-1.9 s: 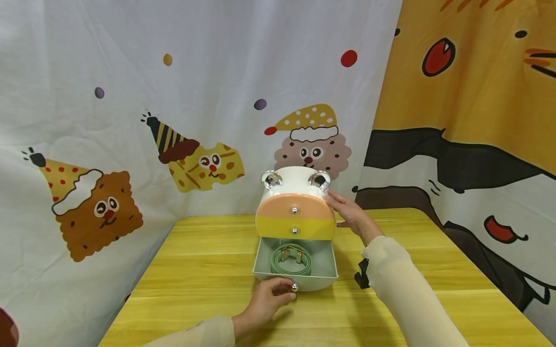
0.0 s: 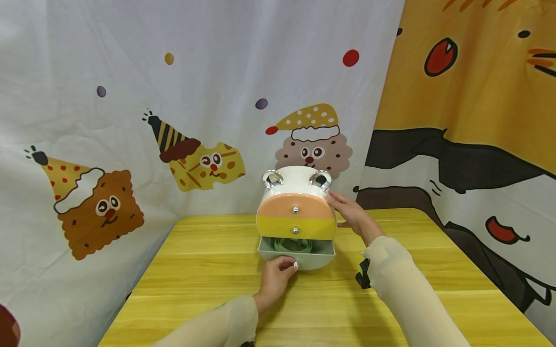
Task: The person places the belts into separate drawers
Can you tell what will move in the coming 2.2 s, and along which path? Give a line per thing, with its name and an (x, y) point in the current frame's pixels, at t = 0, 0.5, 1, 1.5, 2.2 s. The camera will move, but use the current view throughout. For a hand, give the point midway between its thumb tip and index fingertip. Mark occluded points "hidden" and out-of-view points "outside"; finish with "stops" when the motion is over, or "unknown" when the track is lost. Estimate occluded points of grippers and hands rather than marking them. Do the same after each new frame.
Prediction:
left hand: (299, 266) (299, 261) (299, 256) (299, 253) (299, 250)

